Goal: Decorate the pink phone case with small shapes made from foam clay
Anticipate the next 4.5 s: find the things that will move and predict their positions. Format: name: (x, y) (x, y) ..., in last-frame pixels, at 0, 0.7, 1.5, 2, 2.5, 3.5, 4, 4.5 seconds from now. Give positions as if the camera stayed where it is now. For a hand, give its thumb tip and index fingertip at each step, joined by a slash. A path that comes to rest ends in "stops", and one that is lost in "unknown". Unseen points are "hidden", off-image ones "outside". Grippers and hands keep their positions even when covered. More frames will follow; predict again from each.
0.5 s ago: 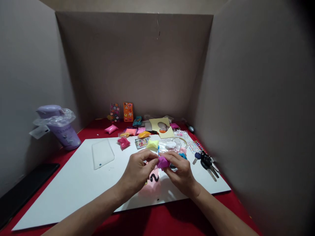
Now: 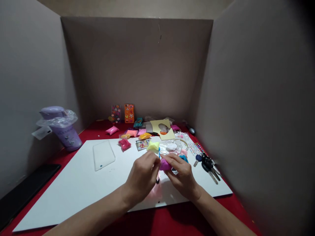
magenta foam clay in a clear bag: (165, 165) (168, 163) (167, 165) (169, 161) (166, 162) (162, 164) (167, 159) (191, 150)
left hand: (159, 162)/(160, 168) (163, 163)/(163, 166) (160, 163)/(163, 167) (162, 158)/(163, 162) (160, 159)/(160, 165) (157, 164)/(157, 168) (143, 148)/(143, 149) (139, 144)/(139, 148)
right hand: (166, 166)/(160, 155) (167, 165)/(162, 155) (167, 167)/(161, 156) (168, 165)/(164, 154) (166, 166)/(163, 154) (165, 167)/(160, 159) (169, 161)/(168, 155) (192, 151)/(190, 147)

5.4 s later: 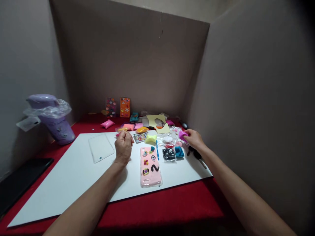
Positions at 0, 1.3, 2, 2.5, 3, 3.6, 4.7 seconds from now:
magenta foam clay in a clear bag: (183, 136) (176, 137) stops
golden yellow foam clay in a clear bag: (122, 130) (122, 130) (122, 130) (122, 130) (124, 130) (145, 131) (156, 154)
left hand: (129, 134)/(132, 140) (124, 136)/(124, 134) (118, 134)/(121, 139) (111, 116)/(111, 115) (121, 118)/(120, 116) (149, 136)/(143, 133) (158, 157)/(157, 154)
right hand: (182, 133)/(183, 134) (183, 124)/(181, 124) (179, 136)/(177, 133) (177, 137)/(175, 135) (176, 137)/(174, 136) (165, 147)/(162, 146) (162, 154)/(160, 151)

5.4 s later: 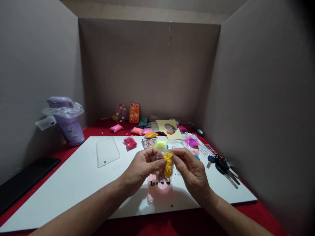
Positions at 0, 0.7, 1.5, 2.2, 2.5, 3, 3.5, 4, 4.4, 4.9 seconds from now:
golden yellow foam clay in a clear bag: (168, 164) (163, 156) (163, 159) (164, 161) (167, 158) (165, 158) (164, 162) (166, 160) (167, 159) (166, 163)
left hand: (168, 161)/(163, 159) (170, 158)/(162, 162) (168, 160)/(165, 162) (164, 154)/(160, 158) (160, 154)/(156, 144) (161, 158)/(161, 157) (158, 159)/(159, 161) (162, 157)/(161, 160) (162, 158)/(163, 159) (159, 162)/(160, 165)
right hand: (174, 157)/(169, 153) (168, 163)/(166, 158) (168, 162)/(166, 160) (169, 161)/(167, 155) (172, 155)/(169, 153) (168, 164)/(166, 154) (168, 169)/(164, 159) (173, 162)/(170, 154) (174, 161)/(169, 154) (168, 169)/(164, 157)

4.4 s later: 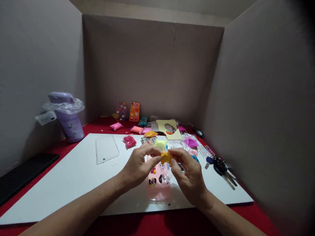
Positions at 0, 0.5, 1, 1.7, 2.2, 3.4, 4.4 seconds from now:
left hand: (161, 157)/(162, 157) (159, 161)/(159, 164) (163, 156)/(164, 161) (163, 160)/(165, 164) (164, 158)/(158, 161) (157, 146)/(157, 153) (165, 168)/(171, 171)
right hand: (173, 160)/(168, 153) (167, 168)/(164, 156) (171, 159)/(168, 154) (169, 160)/(166, 156) (171, 168)/(168, 156) (172, 158)/(169, 153) (167, 162)/(165, 158)

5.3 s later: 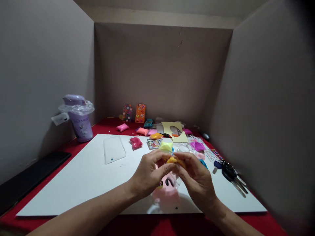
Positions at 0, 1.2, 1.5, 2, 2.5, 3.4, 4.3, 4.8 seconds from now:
golden yellow foam clay in a clear bag: (172, 161) (173, 160) (171, 158) (148, 122) (144, 131) (143, 135) stops
left hand: (176, 164)/(176, 162) (176, 162)/(169, 161) (173, 158)/(166, 159) (150, 122)/(144, 125) (146, 125)/(143, 125) (170, 160)/(168, 160) (163, 157)/(158, 170) (170, 167)/(162, 181)
right hand: (176, 165)/(175, 155) (175, 164)/(177, 157) (175, 167)/(174, 156) (182, 167)/(177, 158) (183, 162)/(177, 159) (179, 166)/(171, 162) (168, 172)/(161, 162) (171, 174)/(165, 172)

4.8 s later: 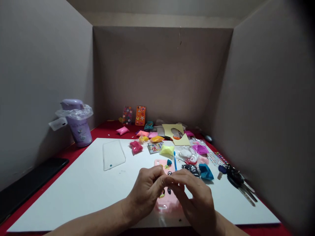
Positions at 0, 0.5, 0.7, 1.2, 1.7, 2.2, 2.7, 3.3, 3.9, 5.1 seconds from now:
left hand: (173, 175)/(164, 190) (171, 174)/(165, 192) (171, 174)/(164, 192) (171, 174)/(168, 185) (170, 170)/(165, 184) (172, 173)/(170, 179) (173, 179)/(174, 181) (171, 171)/(167, 173) (134, 140)/(139, 138) (146, 134)/(145, 132)
right hand: (174, 183)/(167, 182) (175, 182)/(169, 184) (176, 181)/(171, 184) (174, 180)/(171, 183) (176, 178)/(173, 180) (177, 174)/(174, 182) (175, 175)/(174, 184) (177, 178)/(173, 185) (179, 179)/(176, 189) (175, 180)/(172, 184)

